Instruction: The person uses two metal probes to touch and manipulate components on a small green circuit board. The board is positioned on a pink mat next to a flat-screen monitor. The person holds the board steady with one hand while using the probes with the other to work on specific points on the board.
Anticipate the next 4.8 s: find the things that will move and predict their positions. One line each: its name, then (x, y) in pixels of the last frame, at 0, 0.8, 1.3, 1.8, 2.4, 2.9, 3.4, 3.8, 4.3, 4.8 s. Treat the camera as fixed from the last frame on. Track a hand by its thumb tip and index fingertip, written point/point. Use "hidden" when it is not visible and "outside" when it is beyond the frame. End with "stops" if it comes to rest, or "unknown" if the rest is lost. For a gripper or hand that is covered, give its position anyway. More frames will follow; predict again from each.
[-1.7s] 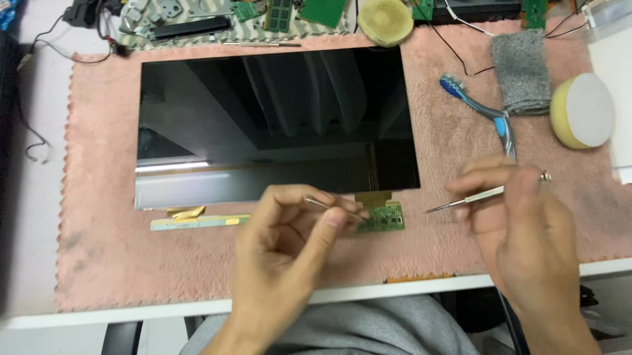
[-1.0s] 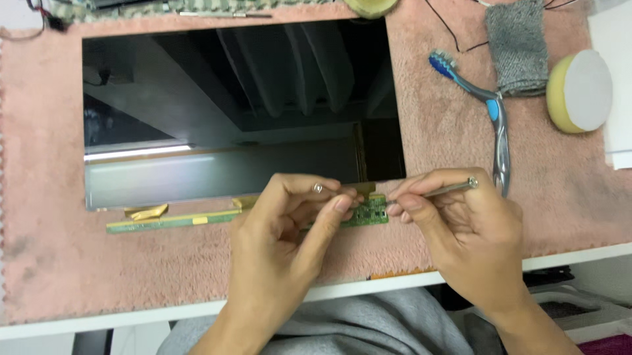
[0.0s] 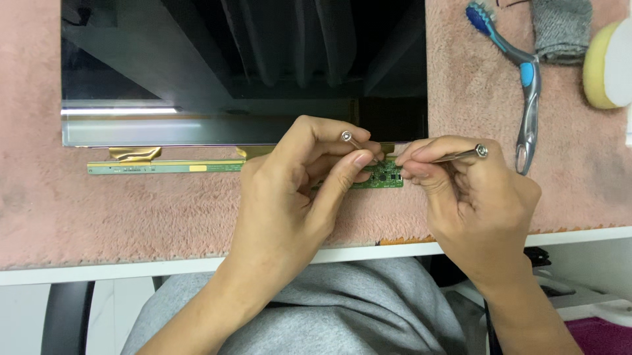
silver precision screwdriver with thicker handle: (439, 159) (439, 160) (451, 155) (442, 143) (405, 158) (451, 130) (436, 160) (436, 131) (441, 137) (435, 136)
left hand: (365, 159)/(362, 143) (371, 158)/(361, 146) (375, 159)/(367, 147) (373, 155)/(374, 143) (367, 143)/(369, 135) (369, 144)/(369, 134) (368, 145)/(368, 135) (371, 149)/(370, 136) stops
right hand: (410, 156)/(421, 154) (413, 159)/(419, 153) (420, 154)/(430, 148) (427, 145)/(421, 160) (417, 154)/(389, 162) (423, 144)/(435, 131) (412, 159)/(418, 159) (411, 145)/(416, 144) (417, 145)/(422, 146) (411, 141)/(418, 144)

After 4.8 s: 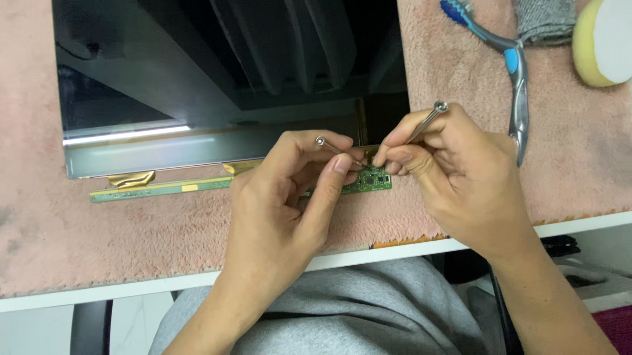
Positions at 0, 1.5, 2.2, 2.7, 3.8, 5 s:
silver precision screwdriver with thicker handle: (413, 136) (406, 127) (459, 142) (453, 154) (446, 154) (447, 151)
right hand: (389, 144)/(397, 146) (388, 142)/(385, 151) (419, 157)/(454, 143) (413, 160)/(440, 156) (406, 163)/(433, 157) (405, 162)/(433, 157)

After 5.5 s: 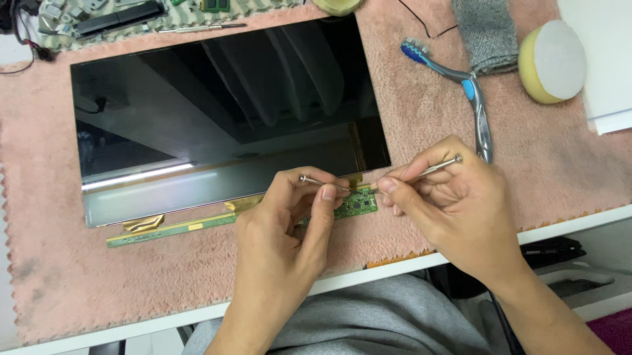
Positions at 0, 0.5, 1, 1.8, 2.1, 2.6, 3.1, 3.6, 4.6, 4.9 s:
right hand: (385, 187)/(407, 182) (391, 184)/(409, 178) (385, 197)/(403, 195) (390, 186)/(408, 183) stops

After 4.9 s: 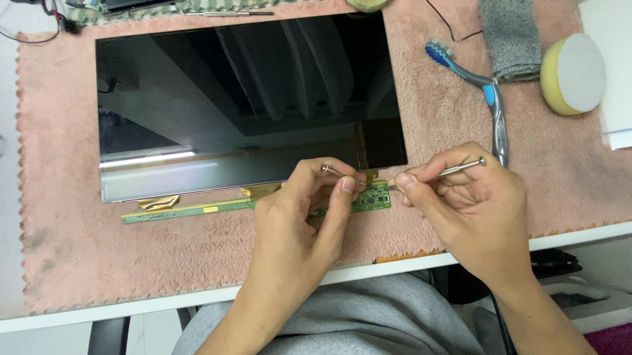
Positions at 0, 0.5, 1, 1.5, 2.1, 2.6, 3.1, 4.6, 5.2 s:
thin silver precision screwdriver: (344, 177) (345, 176) (346, 175) (344, 190) (342, 187) (344, 187) (342, 187) (338, 196) (340, 194)
silver precision screwdriver with thicker handle: (437, 175) (437, 176) (435, 178) (434, 180) (432, 169) (428, 169) (429, 168) (425, 173) (409, 181)
left hand: (351, 182)/(351, 175) (351, 181)/(351, 175) (351, 181)/(352, 176) (348, 197)/(353, 186) (346, 194)/(350, 186) (347, 194)/(349, 186) (346, 193)/(349, 187) (345, 205)/(347, 195) (346, 202)/(348, 193)
right hand: (404, 181)/(424, 179) (402, 182)/(423, 180) (402, 186)/(422, 184) (397, 190)/(414, 183) (398, 180)/(410, 175) (395, 180)/(405, 175) (395, 179)/(407, 173) (394, 182)/(406, 181) (385, 184)/(391, 176)

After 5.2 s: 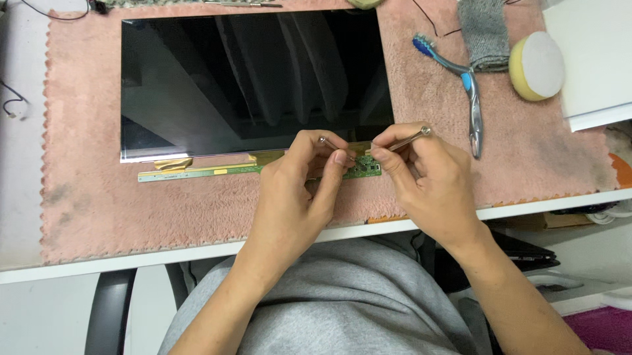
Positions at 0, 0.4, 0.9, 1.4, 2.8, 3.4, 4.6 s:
silver precision screwdriver with thicker handle: (397, 146) (410, 137) (414, 138) (413, 137) (412, 134) (413, 129) (405, 134)
right hand: (377, 149)/(381, 142) (384, 146)/(399, 141) (385, 146)/(400, 143) (388, 146)/(401, 145) (385, 146)/(396, 131) (388, 141)/(394, 100) (391, 144)/(391, 128)

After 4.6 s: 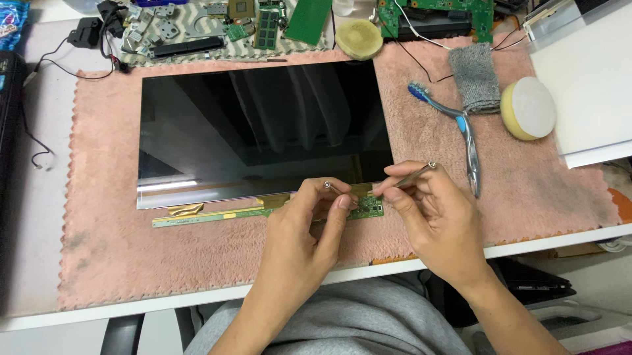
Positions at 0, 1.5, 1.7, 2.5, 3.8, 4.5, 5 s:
thin silver precision screwdriver: (342, 193) (295, 213) (295, 213) (295, 213) (327, 191) (327, 208) (329, 215)
silver precision screwdriver with thicker handle: (402, 181) hidden (418, 202) (418, 202) (437, 169) (416, 180) (416, 187)
left hand: (347, 200)/(348, 195) (223, 97)/(237, 49) (268, 100)/(294, 55) (236, 146)/(243, 158) (342, 199)/(343, 186) (357, 211)/(347, 213) (353, 214)/(345, 218)
right hand: (390, 191)/(389, 175) (413, 114)/(406, 48) (347, 110)/(316, 61) (420, 99)/(407, 157) (416, 186)/(424, 167) (393, 196)/(404, 184) (391, 199)/(399, 194)

